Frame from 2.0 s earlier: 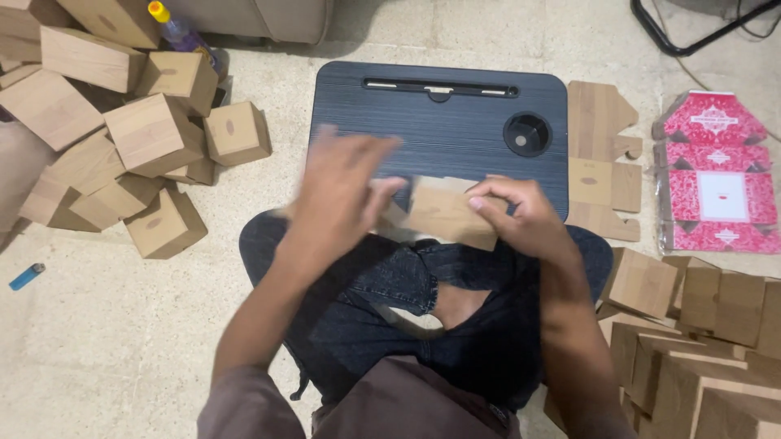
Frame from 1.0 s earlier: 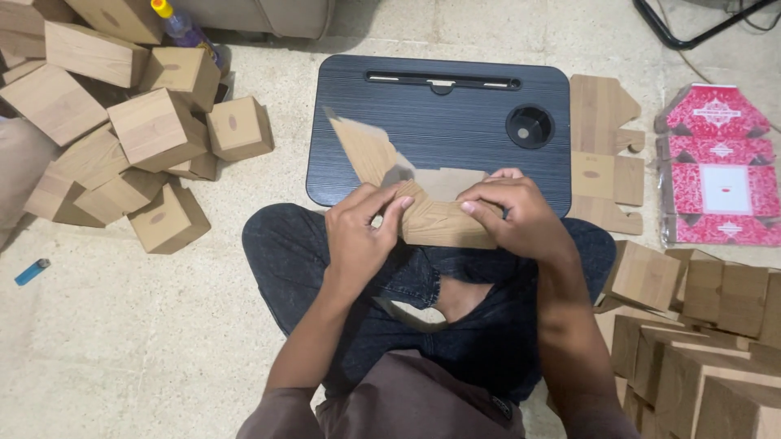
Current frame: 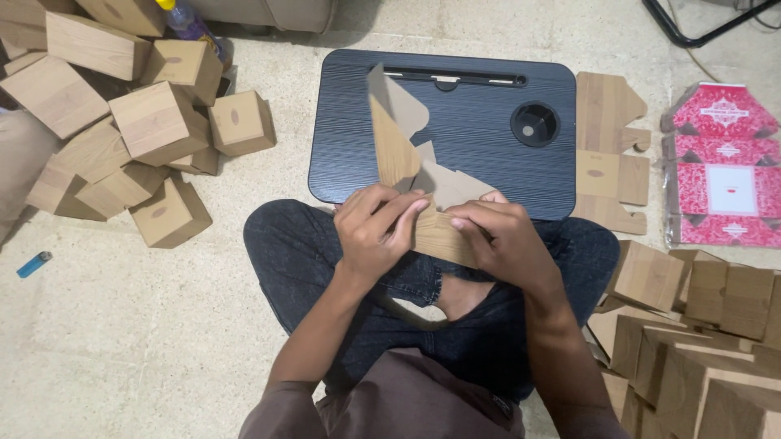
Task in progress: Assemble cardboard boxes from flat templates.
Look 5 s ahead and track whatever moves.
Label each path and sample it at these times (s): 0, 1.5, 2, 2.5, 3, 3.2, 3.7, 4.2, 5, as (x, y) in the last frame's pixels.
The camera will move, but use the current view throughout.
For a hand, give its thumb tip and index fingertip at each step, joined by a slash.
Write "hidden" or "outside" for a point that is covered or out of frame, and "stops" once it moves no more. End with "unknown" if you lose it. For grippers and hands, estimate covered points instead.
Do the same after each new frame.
wood-grain cardboard box: (430, 201) (441, 224) (445, 197) (442, 218) (446, 212) (454, 207) (446, 216) (450, 209) (438, 207)
left hand: (425, 199)/(425, 194) (441, 222)/(443, 217) (402, 195)/(409, 205) (367, 180)/(413, 172) (438, 237)/(426, 230) (438, 241)/(425, 246) (444, 237)/(428, 248) (451, 233)/(430, 244) (432, 215)/(415, 233)
right hand: (457, 217)/(441, 222) (457, 212)/(462, 196) (506, 211)/(516, 166) (502, 270)/(489, 222) (476, 212)/(474, 206) (482, 203)/(481, 202) (470, 209)/(461, 215) (477, 197)/(467, 206) (433, 264)/(445, 219)

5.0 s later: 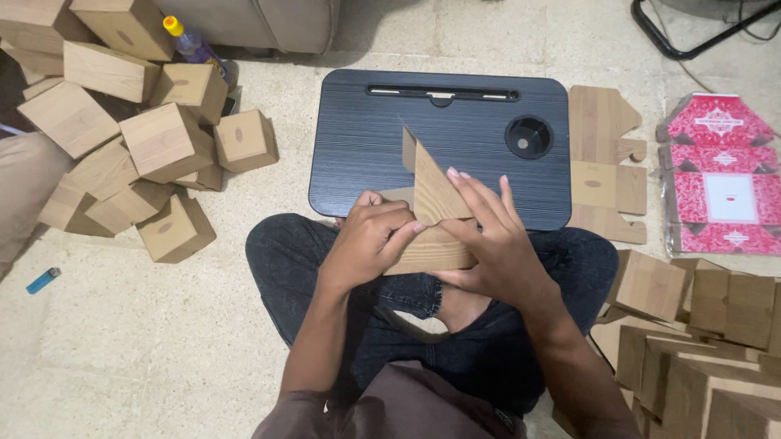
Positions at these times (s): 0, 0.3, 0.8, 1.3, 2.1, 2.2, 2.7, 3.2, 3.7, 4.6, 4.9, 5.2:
wood-grain cardboard box: (431, 217) (401, 153) (429, 178) (451, 302) (444, 330) (447, 311) (431, 323) (429, 164) (426, 180) (424, 182) (428, 177) (428, 177)
left hand: (425, 224)/(409, 242) (439, 200)/(431, 202) (452, 220)/(447, 217) (422, 213)/(428, 212) (423, 243)/(427, 236) (429, 247)/(434, 230) (404, 233)/(424, 201) (403, 111)/(411, 76) (397, 175)/(390, 135) (391, 183)/(377, 136) (397, 191)/(387, 156) (392, 184)/(386, 155)
right hand: (427, 273)/(438, 228) (452, 224)/(459, 187) (471, 185)/(469, 172) (473, 227)/(469, 218) (477, 243)/(466, 244) (484, 247)/(465, 248) (472, 242)/(442, 195) (482, 146)/(490, 134) (481, 173)/(478, 178) (487, 188)/(484, 193) (480, 185)/(478, 190) (476, 184)/(477, 189)

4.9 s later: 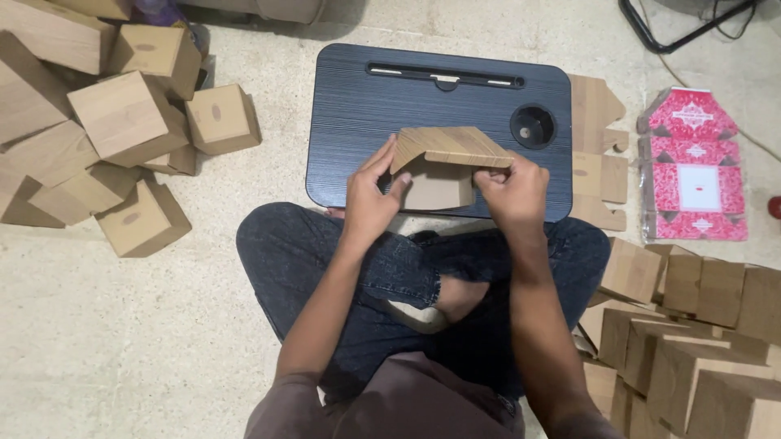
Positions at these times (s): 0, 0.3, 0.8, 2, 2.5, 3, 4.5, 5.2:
wood-grain cardboard box: (442, 166) (442, 165) (438, 162) (433, 158) (437, 157) (433, 159) (431, 158) (472, 193)
left hand: (410, 179)/(400, 142) (406, 173)/(399, 141) (396, 167)/(390, 137) (385, 166)/(385, 143) (408, 160)/(386, 112) (397, 180)/(412, 152) (429, 204)/(431, 183) (466, 200)/(445, 162)
right hand: (493, 175)/(491, 180) (490, 173)/(491, 179) (485, 174)/(486, 181) (480, 178)/(485, 180) (478, 177)/(482, 180) (472, 185)/(480, 187) (443, 207)/(439, 177) (515, 205)/(536, 172)

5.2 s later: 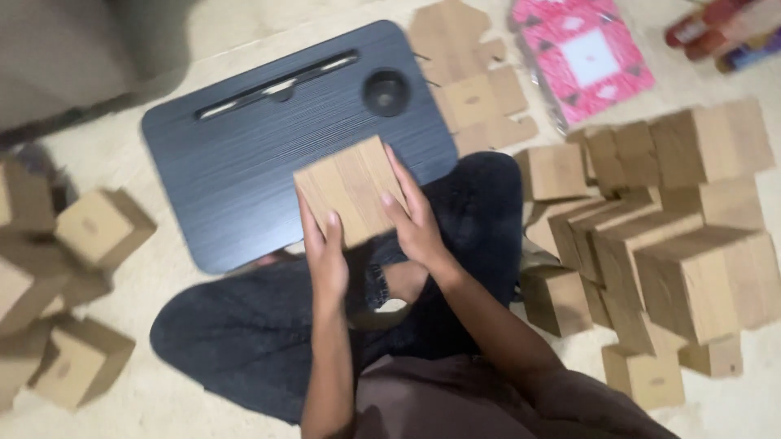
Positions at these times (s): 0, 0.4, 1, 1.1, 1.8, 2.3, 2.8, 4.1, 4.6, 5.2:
wood-grain cardboard box: (351, 191) (510, 172) (582, 172) stops
flat wood-grain cardboard box template: (467, 83) (467, 83) (467, 83) (467, 83) (468, 62) (472, 54) (477, 69) (334, 165) (300, 214) (325, 235)
left hand: (334, 210)/(298, 182) (500, 173)/(462, 135) (584, 172)/(543, 157) (573, 160)/(521, 145) (469, 85)/(423, 92) (474, 93)/(429, 84) (451, 108)/(452, 108) (258, 254)/(259, 216) (399, 264)/(383, 242) (314, 231)/(292, 175)
right hand: (383, 192)/(389, 148) (544, 251)/(540, 216) (545, 241)/(531, 233) (559, 205)/(541, 208) (493, 78)/(522, 79) (521, 66)/(530, 60) (530, 79)/(538, 69) (464, 68)/(409, 60) (347, 146)/(381, 98) (328, 178)/(301, 83)

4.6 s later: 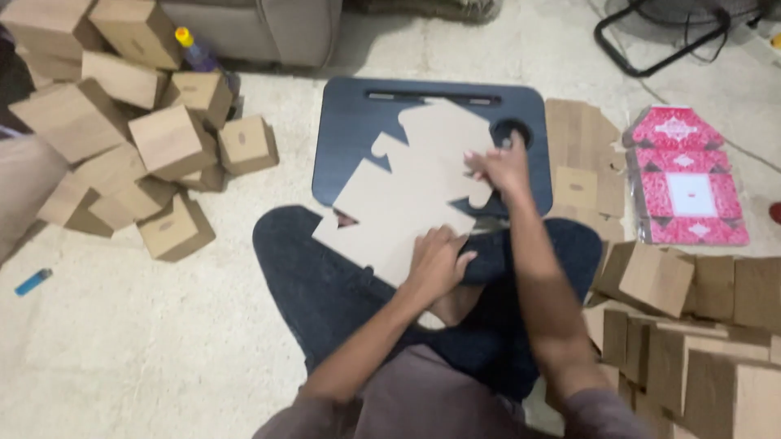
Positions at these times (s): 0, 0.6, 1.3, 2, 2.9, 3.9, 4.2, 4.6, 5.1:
flat wood-grain cardboard box template: (409, 189) (425, 209) (439, 167) (429, 162) (431, 164) (442, 138) (443, 139) (437, 156) (443, 166)
left hand: (473, 259)/(466, 239) (424, 198)/(431, 149) (420, 110)/(408, 91) (394, 162)/(411, 135) (383, 135)/(389, 102) (451, 201)/(444, 159) (455, 199)/(441, 159) (437, 232)/(425, 213) (438, 149)/(436, 123)
right hand: (469, 158)/(509, 138) (451, 168)/(468, 95) (438, 129)/(438, 111) (430, 173)/(432, 169) (446, 164)/(464, 101) (502, 85)/(472, 76) (499, 89)/(468, 101) (492, 160)/(456, 161) (507, 185)/(453, 146)

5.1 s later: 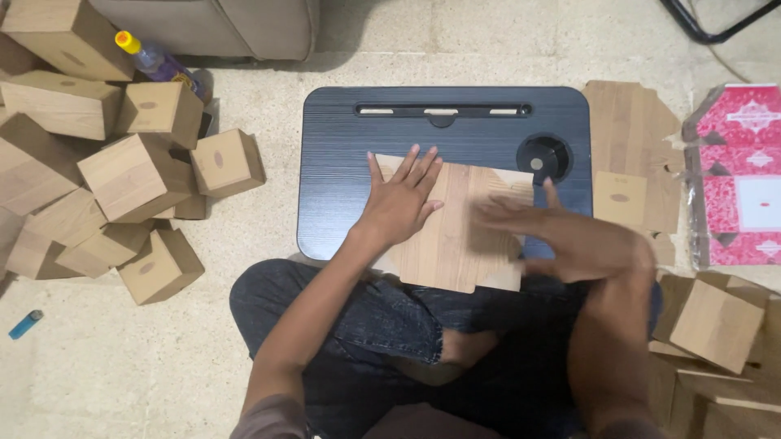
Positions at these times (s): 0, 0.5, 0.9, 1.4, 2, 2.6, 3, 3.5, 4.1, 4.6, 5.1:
flat wood-grain cardboard box template: (449, 222) (446, 218) (444, 223) (445, 219) (427, 187) (433, 182) (424, 182) (425, 171) (426, 169) (426, 173) (402, 166)
left hand: (442, 201)/(440, 162) (439, 198)/(438, 160) (425, 203)/(412, 162) (390, 207)/(394, 154) (378, 145)/(330, 104) (365, 248)/(382, 253) (388, 277)/(389, 264) (382, 232)/(369, 236) (395, 260)/(411, 239) (405, 268)/(407, 245) (385, 247)/(391, 251)
right hand: (530, 264)/(460, 217) (406, 229)/(433, 156) (471, 198)/(507, 141) (506, 205)/(517, 158) (491, 282)/(479, 218) (492, 257)/(483, 249) (489, 249)/(480, 247) (490, 220)/(499, 241) (411, 280)/(403, 248) (458, 280)/(473, 236) (471, 193)/(469, 205)

